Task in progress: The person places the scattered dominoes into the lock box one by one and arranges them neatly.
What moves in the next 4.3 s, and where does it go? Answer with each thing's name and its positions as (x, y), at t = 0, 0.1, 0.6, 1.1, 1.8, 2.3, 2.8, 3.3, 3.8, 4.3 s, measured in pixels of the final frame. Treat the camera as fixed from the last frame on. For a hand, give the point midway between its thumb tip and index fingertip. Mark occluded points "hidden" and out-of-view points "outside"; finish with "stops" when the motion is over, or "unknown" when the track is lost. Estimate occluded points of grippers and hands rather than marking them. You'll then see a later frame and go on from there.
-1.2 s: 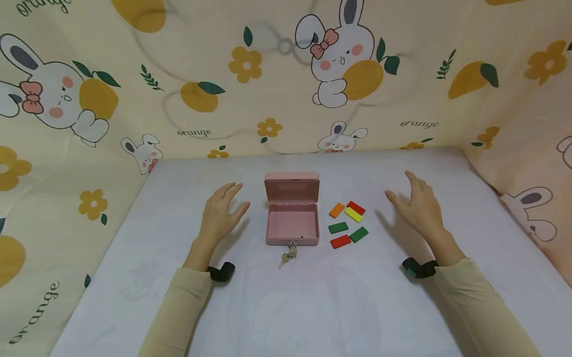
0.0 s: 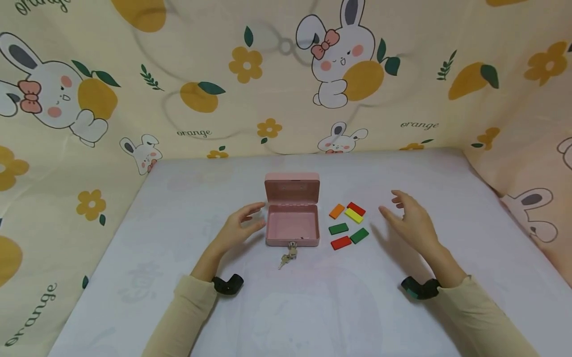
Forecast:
left hand: (272, 213) (273, 214) (276, 219) (278, 220) stops
right hand: (394, 200) (392, 202) (385, 209) (379, 218) (371, 235) stops

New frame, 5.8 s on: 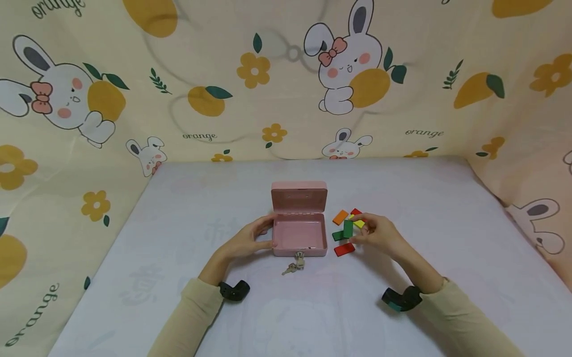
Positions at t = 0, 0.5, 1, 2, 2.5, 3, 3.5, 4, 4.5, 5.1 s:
green domino: (349, 229) (339, 228) (333, 229) (321, 226) (313, 227) (303, 229) (294, 230) (286, 233) (282, 234) (281, 235)
right hand: (358, 230) (349, 229) (343, 230) (331, 228) (322, 229) (312, 231) (303, 232) (295, 234) (291, 235) (289, 236)

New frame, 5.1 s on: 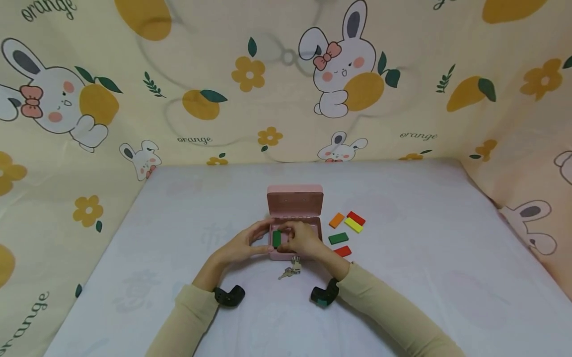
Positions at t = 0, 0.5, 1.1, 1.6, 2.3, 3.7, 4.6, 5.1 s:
right hand: (286, 239) (285, 239) (286, 237) (292, 236) (308, 239) (340, 244) (353, 251) (347, 252)

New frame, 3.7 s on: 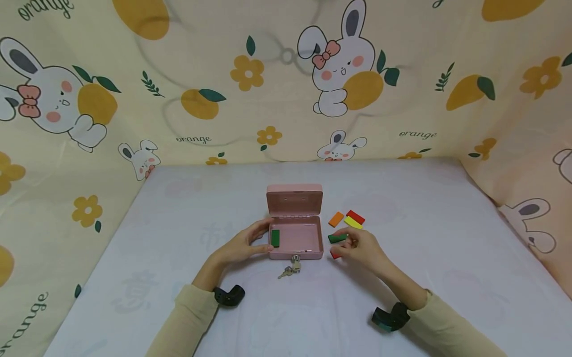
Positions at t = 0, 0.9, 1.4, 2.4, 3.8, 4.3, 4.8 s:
red domino: (335, 254) (335, 254) (338, 251) (337, 253) (334, 251) (333, 246) (328, 242)
right hand: (340, 244) (352, 250) (346, 251) (346, 253) (344, 251) (343, 248) (338, 242)

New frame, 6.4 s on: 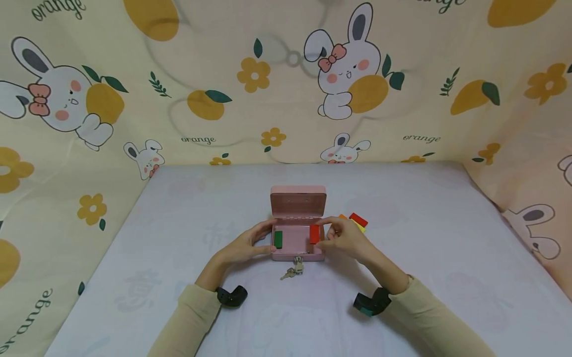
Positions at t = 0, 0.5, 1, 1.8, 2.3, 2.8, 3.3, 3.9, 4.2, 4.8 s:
red domino: (315, 234) (309, 234) (302, 236) (290, 236) (286, 235) stops
right hand: (324, 235) (319, 235) (312, 238) (299, 237) (295, 236) stops

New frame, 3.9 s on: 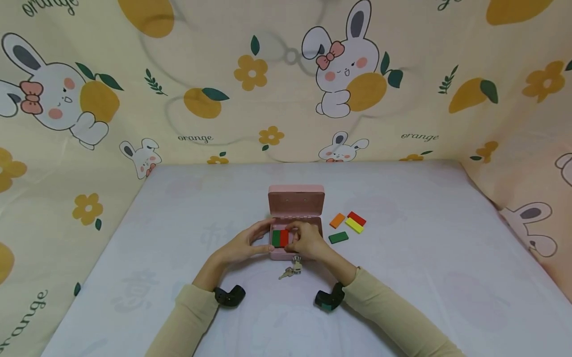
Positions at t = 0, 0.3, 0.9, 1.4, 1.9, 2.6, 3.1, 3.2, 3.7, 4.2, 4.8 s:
right hand: (293, 239) (293, 239) (292, 237) (293, 235) (298, 234) (311, 232) (324, 230) (327, 230) (336, 231) (343, 234) (349, 237)

